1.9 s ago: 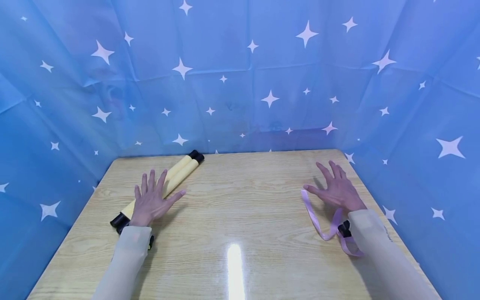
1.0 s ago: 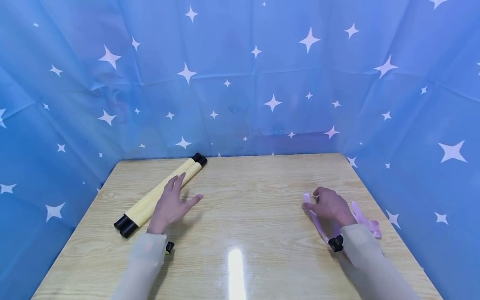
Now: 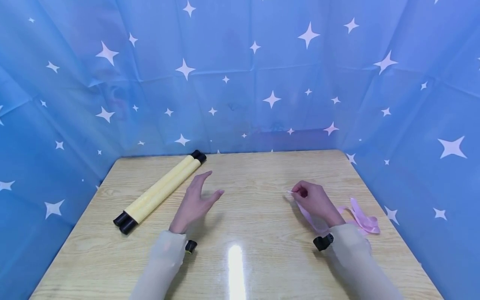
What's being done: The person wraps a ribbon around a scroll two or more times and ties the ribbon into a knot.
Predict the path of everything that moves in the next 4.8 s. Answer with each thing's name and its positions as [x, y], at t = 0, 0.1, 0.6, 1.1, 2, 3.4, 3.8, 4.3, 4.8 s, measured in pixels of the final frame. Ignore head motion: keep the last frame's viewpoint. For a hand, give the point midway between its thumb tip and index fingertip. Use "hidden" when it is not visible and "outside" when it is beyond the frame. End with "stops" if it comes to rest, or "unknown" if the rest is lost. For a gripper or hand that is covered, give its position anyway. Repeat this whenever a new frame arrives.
pink satin ribbon: [355, 217] [355, 217] [353, 225] [355, 224] [352, 224] [284, 207] [283, 206] [288, 205] [283, 204]
left hand: [223, 181] [228, 183] [256, 193] [265, 207] [238, 198] [168, 212] [158, 219] [156, 217] [164, 185]
right hand: [299, 194] [295, 194] [273, 200] [264, 208] [280, 209] [328, 203] [331, 203] stops

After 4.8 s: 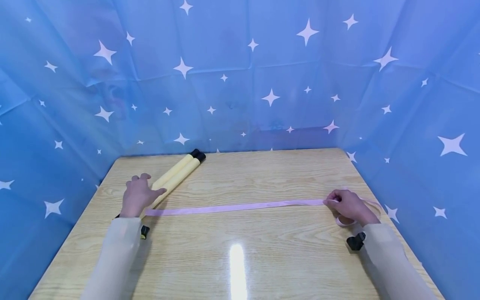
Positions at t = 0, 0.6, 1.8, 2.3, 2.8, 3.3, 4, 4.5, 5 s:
yellow scroll with black end caps: [161, 187] [164, 187] [159, 177] [176, 187] [198, 194] [223, 199] [252, 202] [254, 207] [254, 208]
left hand: [163, 185] [176, 185] [165, 182] [185, 186] [206, 191] [232, 193] [263, 197] [266, 202] [263, 202]

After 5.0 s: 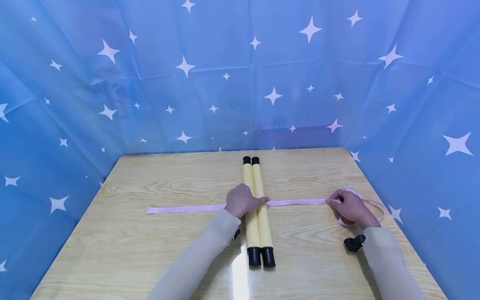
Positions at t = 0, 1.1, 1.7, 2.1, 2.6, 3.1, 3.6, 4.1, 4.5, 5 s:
left hand: [265, 200] [206, 206] [202, 206] [192, 204] [177, 202] [156, 201] [140, 201] [131, 205] [136, 200] [169, 206]
right hand: [334, 201] [334, 202] [334, 202] [336, 203] [336, 202] [340, 199] [367, 184] [382, 182] [370, 185] [354, 194]

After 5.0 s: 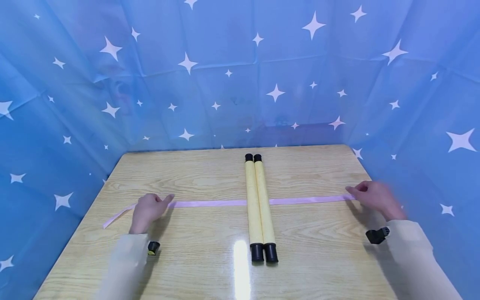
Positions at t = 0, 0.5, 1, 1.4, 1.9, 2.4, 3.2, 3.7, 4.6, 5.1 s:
pink satin ribbon: [273, 202] [273, 202] [273, 201] [273, 201] [273, 201] [273, 201] [274, 195] [266, 191] [257, 183] [264, 182]
left hand: [172, 204] [190, 205] [191, 202] [194, 192] [205, 174] [225, 164] [262, 173] [267, 178] [260, 174] [262, 169]
right hand: [357, 191] [349, 200] [346, 200] [337, 184] [324, 172] [308, 164] [271, 160] [257, 165] [270, 171] [273, 176]

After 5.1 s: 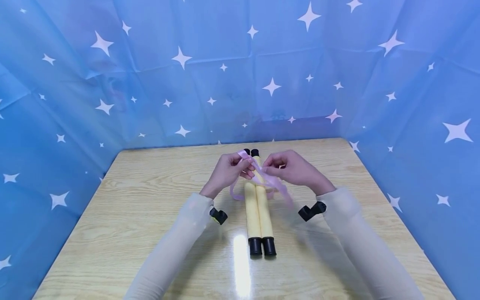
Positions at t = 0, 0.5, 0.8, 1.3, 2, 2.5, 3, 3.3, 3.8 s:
pink satin ribbon: [261, 178] [255, 174] [255, 177] [255, 177] [255, 175] [253, 164] [257, 164] [256, 171] [257, 187]
left hand: [259, 164] [257, 169] [256, 169] [256, 170] [255, 165] [234, 158] [202, 156] [178, 160] [160, 173]
right hand: [269, 171] [260, 173] [260, 175] [261, 173] [265, 171] [282, 157] [307, 155] [320, 161] [334, 168]

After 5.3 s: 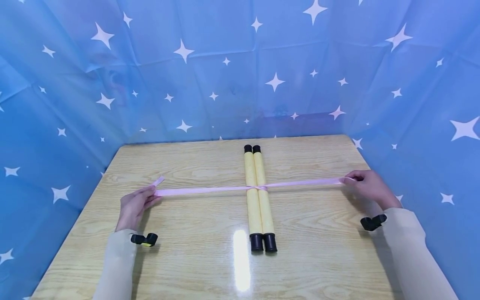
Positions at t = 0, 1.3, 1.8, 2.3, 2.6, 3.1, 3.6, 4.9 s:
left hand: [160, 189] [206, 186] [236, 196] [235, 196] [238, 189] [250, 178] [260, 176] [261, 173]
right hand: [348, 180] [341, 174] [348, 181] [349, 177] [341, 168] [327, 157] [294, 154] [266, 158]

